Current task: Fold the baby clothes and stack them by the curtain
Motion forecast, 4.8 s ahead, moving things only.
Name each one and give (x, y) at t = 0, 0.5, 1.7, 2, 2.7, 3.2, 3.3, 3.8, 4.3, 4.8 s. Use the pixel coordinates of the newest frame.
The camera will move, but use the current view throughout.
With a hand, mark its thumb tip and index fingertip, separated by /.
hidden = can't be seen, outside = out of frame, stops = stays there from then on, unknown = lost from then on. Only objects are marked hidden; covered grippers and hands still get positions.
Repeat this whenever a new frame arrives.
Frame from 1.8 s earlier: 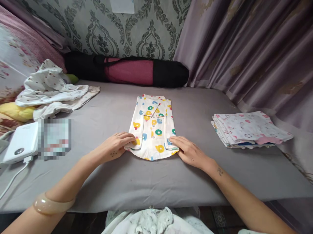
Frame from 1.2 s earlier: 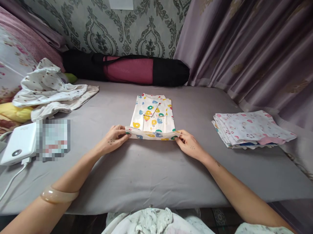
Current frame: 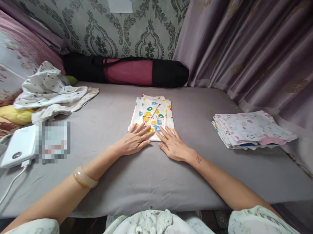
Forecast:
white baby shirt with colorful print: (153, 119) (153, 118) (153, 119) (153, 119) (153, 119) (152, 119) (152, 118) (153, 118) (153, 129) (154, 120)
left hand: (150, 142)/(156, 133) (147, 129)/(150, 121) (149, 136)/(146, 120) (148, 137)/(145, 121) (148, 144)/(151, 138) (148, 138)/(147, 141) (147, 135)/(146, 138) (131, 135)/(141, 131) (125, 145)/(137, 144) (133, 116)/(134, 118)
right hand: (158, 145)/(155, 132) (156, 134)/(151, 126) (159, 129)/(158, 118) (160, 130)/(159, 120) (158, 141)/(153, 133) (159, 142)/(153, 133) (161, 140)/(155, 132) (178, 136)/(165, 128) (186, 149)/(169, 143) (175, 117)/(172, 119)

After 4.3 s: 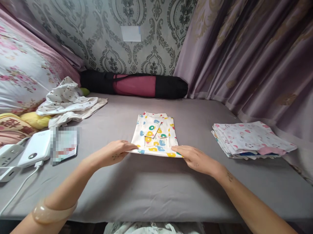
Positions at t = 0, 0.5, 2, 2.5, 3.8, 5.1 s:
white baby shirt with colorful print: (155, 135) (156, 127) (155, 124) (155, 125) hidden (155, 125)
left hand: (128, 150)/(139, 150) (137, 123)/(138, 125) (152, 122)/(151, 116) (153, 124)/(152, 118) (83, 147)/(71, 146) (153, 120)/(154, 116)
right hand: (187, 155)/(170, 149) (175, 125)/(173, 127) (156, 122)/(155, 116) (155, 124)/(154, 118) unknown

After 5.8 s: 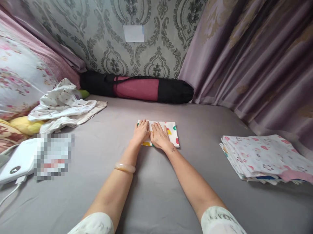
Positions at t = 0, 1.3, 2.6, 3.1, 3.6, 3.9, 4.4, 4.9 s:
left hand: (148, 127)/(149, 123) (149, 126)/(145, 120) (135, 117)/(139, 122) (132, 116)/(137, 120) (131, 116)/(136, 117) (133, 116)/(138, 118) (150, 128)/(151, 123) (151, 127)/(148, 122)
right hand: (151, 133)/(152, 124) (164, 127)/(168, 122) (150, 133)/(154, 125) (144, 130)/(148, 123) (134, 130)/(136, 122) (135, 129)/(136, 121) (152, 129)/(153, 122) (158, 127)/(161, 122)

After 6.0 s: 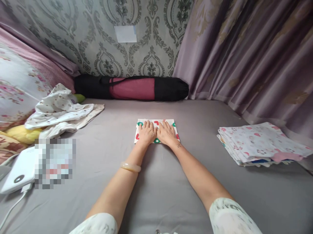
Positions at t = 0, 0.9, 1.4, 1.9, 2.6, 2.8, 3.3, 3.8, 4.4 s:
white baby shirt with colorful print: (157, 131) (157, 131) (158, 129) (162, 116) (159, 135) stops
left hand: (156, 127)/(153, 124) (146, 122)/(146, 121) (145, 118)/(146, 118) (144, 113)/(149, 111) (138, 147)/(149, 144) (146, 134)/(152, 132) (158, 131)/(156, 125) (158, 129)/(158, 124) (159, 130)/(153, 123)
right hand: (159, 128)/(159, 123) (166, 123)/(165, 121) (172, 121)/(171, 122) (180, 115)/(174, 114) (183, 148)/(170, 145) (174, 136)/(167, 134) (160, 132)/(160, 125) (160, 129)/(158, 123) (162, 129)/(166, 123)

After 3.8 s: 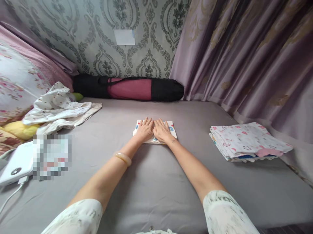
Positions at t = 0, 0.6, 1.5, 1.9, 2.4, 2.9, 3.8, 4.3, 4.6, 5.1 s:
left hand: (153, 127)/(154, 122) (154, 127)/(149, 122) (149, 126)/(146, 122) (153, 132)/(148, 125) (154, 128)/(154, 123) (152, 128)/(148, 122) (146, 132)/(144, 126) (138, 129)/(135, 130) (139, 130)/(137, 130) (141, 126)/(135, 128)
right hand: (155, 127)/(154, 121) (157, 127)/(162, 122) (162, 126)/(166, 121) (156, 132)/(159, 125) (156, 127)/(155, 121) (163, 128)/(165, 122) (165, 136)/(165, 129) (173, 129)/(173, 133) (171, 130)/(171, 132) (172, 131)/(176, 132)

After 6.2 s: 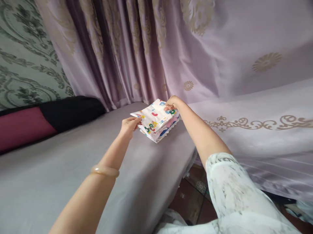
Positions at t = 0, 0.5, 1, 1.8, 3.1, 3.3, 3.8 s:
white baby shirt with colorful print: (155, 115) (160, 113) (161, 115) (161, 118) stops
left hand: (143, 118)/(141, 121) (152, 118)/(151, 120) (151, 121)/(152, 122) (89, 151)/(91, 150) stops
right hand: (163, 107)/(163, 107) (167, 105)/(167, 105) (167, 107)/(168, 106) (166, 114)/(167, 109) (151, 119)/(151, 115) (147, 121)/(145, 118) (144, 124)/(141, 120)

